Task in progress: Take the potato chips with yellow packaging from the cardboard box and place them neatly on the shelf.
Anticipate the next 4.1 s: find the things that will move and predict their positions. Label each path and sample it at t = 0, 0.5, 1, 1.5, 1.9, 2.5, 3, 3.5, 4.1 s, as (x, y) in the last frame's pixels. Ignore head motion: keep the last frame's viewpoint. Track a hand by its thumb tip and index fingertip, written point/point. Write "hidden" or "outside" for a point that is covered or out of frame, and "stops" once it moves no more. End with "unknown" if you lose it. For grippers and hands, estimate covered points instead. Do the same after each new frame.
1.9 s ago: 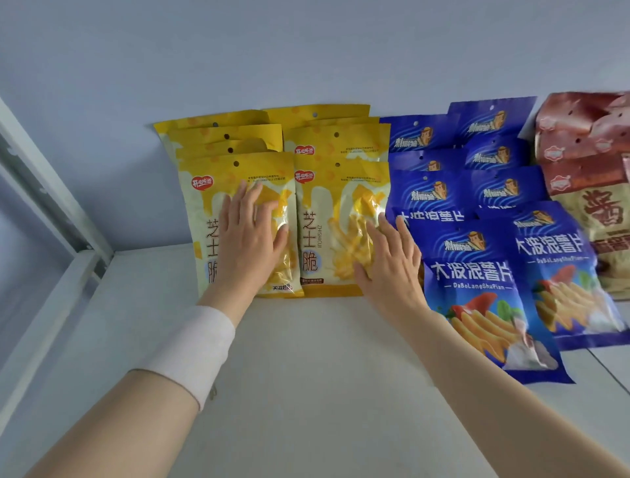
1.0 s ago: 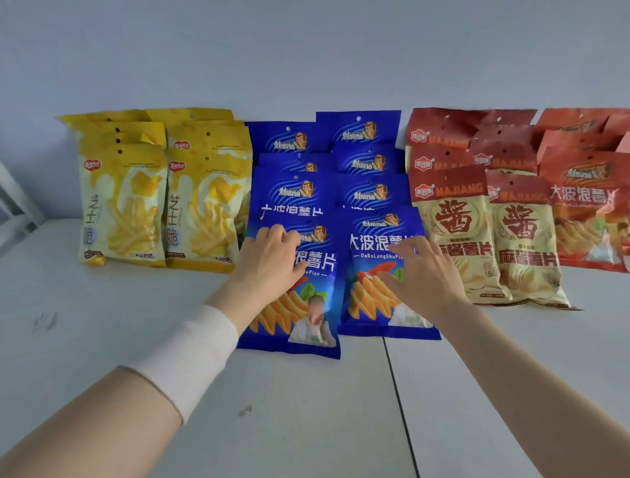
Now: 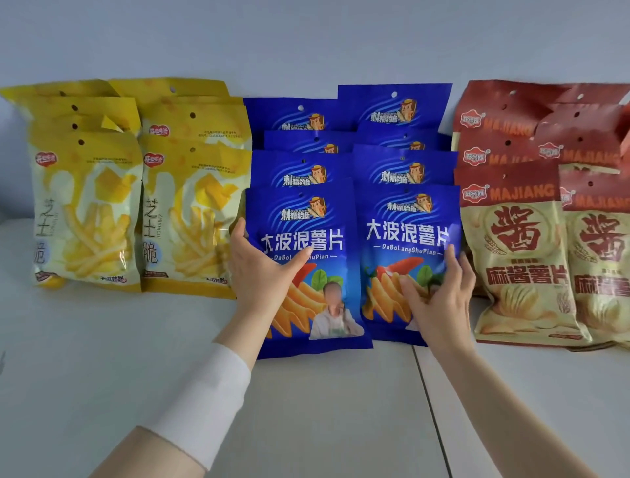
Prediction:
blue potato chip bag: (305, 271) (307, 259) (305, 221) (307, 214) (308, 216) (309, 199) (307, 196) (308, 189) (309, 217)
blue potato chip bag: (408, 261) (411, 257) (412, 230) (405, 211) (411, 213) (406, 201) (403, 198) (404, 191) (401, 201)
left hand: (304, 243)/(242, 218) (309, 235)/(253, 205) (311, 216)/(289, 188) (306, 206)/(299, 189) (326, 222)/(298, 193) (322, 205)/(303, 178) (320, 183)/(300, 153) (320, 180)/(304, 153) (395, 179)/(389, 164)
right hand: (401, 277)/(449, 242) (394, 268)/(451, 230) (395, 246)/(426, 220) (370, 239)/(413, 201) (378, 235)/(433, 204) (376, 232)/(419, 208) (372, 232)/(418, 207) (367, 226)/(412, 203) (457, 208)/(474, 173)

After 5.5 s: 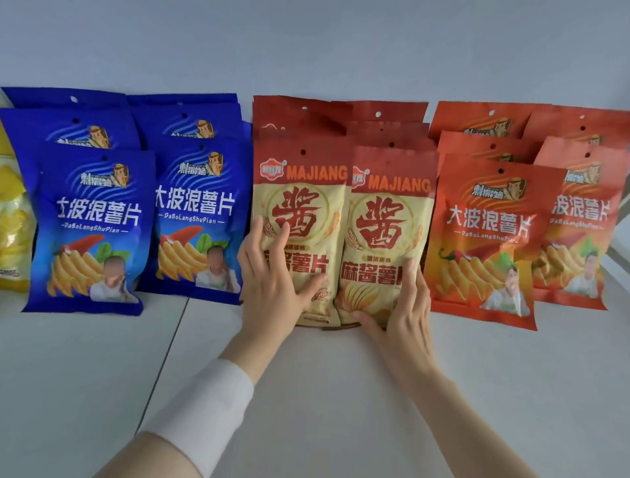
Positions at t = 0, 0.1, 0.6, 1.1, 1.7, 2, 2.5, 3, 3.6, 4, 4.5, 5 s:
cream and maroon Majiang chip bag: (298, 229) (298, 215) (299, 214) (300, 207) stops
cream and maroon Majiang chip bag: (385, 237) (385, 219) (388, 209) (390, 204) (391, 197) (391, 199) (385, 203) stops
orange potato chip bag: (489, 239) (489, 239) (489, 239) (489, 239) (489, 239) (489, 239) (489, 239) (489, 239) (489, 239) (480, 242) (456, 197) (454, 193)
orange potato chip bag: (581, 222) (581, 222) (581, 222) (581, 222) (581, 222) (581, 222) (581, 222) (581, 222) (581, 222) (570, 220) (561, 195) (543, 192)
left hand: (325, 266)/(282, 226) (325, 254)/(284, 215) (318, 212)/(289, 182) (321, 197)/(299, 167) (318, 191)/(299, 159) (319, 191)/(299, 157) (326, 191)/(311, 157) (475, 263)/(461, 228) (537, 304)/(505, 251) (541, 276)/(500, 220) (499, 226)/(468, 187) (483, 215)/(474, 183)
right hand: (352, 308)/(402, 254) (349, 289)/(400, 238) (352, 265)/(399, 226) (361, 249)/(400, 217) (353, 237)/(399, 215) (354, 241)/(402, 216) (374, 245)/(396, 214) (536, 289)/(528, 252) (566, 309)/(573, 275) (541, 273)/(597, 228) (516, 247)/(584, 201) (520, 228)/(587, 194)

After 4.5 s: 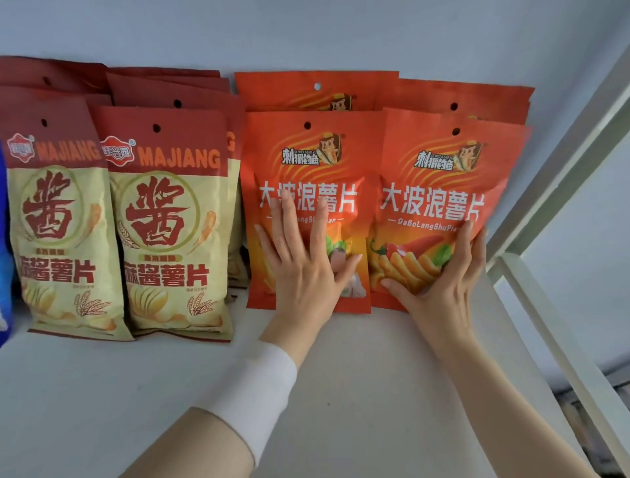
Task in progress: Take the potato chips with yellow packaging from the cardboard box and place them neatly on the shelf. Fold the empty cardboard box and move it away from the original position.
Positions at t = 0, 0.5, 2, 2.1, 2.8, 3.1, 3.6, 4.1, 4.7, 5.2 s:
orange potato chip bag: (309, 210) (304, 204) (301, 196) (301, 196) (298, 203) (302, 211) (293, 231) (293, 231) hidden hidden
orange potato chip bag: (438, 210) (424, 205) (425, 207) (427, 207) (414, 208) (429, 210) (405, 227) (405, 227) hidden hidden
left hand: (358, 248)/(312, 198) (338, 234)/(316, 193) (326, 187)/(321, 148) (328, 187)/(324, 147) (323, 200)/(318, 160) (319, 217)/(305, 171) (225, 394)/(206, 345) unknown
right hand: (378, 277)/(462, 219) (381, 253)/(472, 209) (371, 243)/(432, 212) (369, 242)/(430, 211) (379, 236)/(462, 199) (388, 245)/(463, 197) (324, 399)/(343, 336) unknown

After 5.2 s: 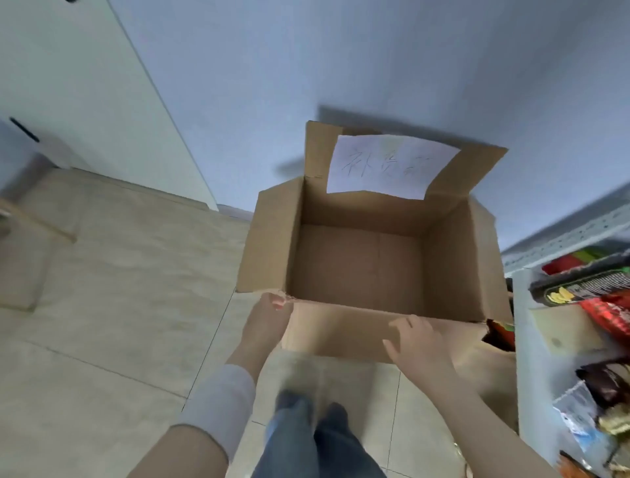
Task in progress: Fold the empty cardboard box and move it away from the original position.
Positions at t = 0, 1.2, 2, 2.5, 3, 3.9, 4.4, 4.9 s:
brown cardboard box: (374, 261) (386, 259) (367, 265) (378, 255) (359, 257) (370, 269) (385, 243) (373, 251)
left hand: (290, 300)/(284, 300) (317, 271)/(322, 266) (416, 320)/(416, 308) (428, 314)/(419, 307) (419, 318)/(410, 308) (399, 324)/(397, 305) (385, 289)/(378, 282) (363, 267)/(367, 242)
right hand: (383, 332)/(387, 316) (356, 316)/(355, 299) (504, 312)/(493, 320) (500, 305)/(505, 302) (451, 328)/(458, 314) (399, 383)/(393, 386) (444, 287)/(428, 303) (430, 200)/(433, 189)

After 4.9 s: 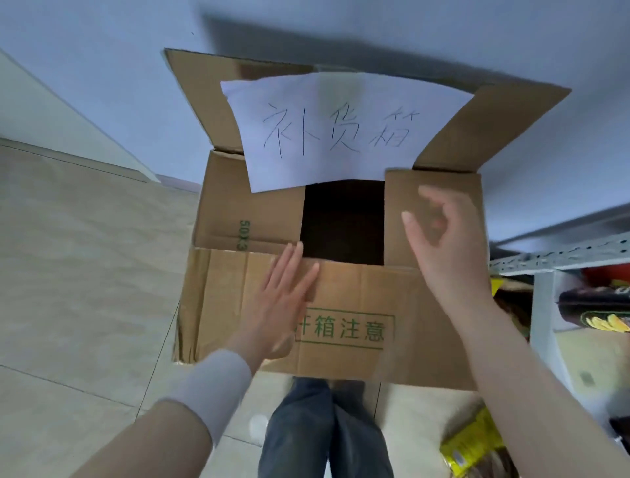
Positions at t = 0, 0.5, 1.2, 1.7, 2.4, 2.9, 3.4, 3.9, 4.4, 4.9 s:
brown cardboard box: (340, 251) (343, 250) (341, 263) (346, 261) (310, 298) outside outside outside outside outside
left hand: (305, 301)/(311, 262) (308, 300)/(304, 268) (309, 299)/(305, 270) (225, 230)/(179, 226) (140, 295)/(104, 310) outside outside outside outside outside
right hand: (406, 210)/(415, 185) (382, 63)/(377, 52) (353, 250)/(356, 251) (470, 254)/(512, 254) (452, 245)/(468, 265) (102, 241)/(198, 255) outside outside outside outside

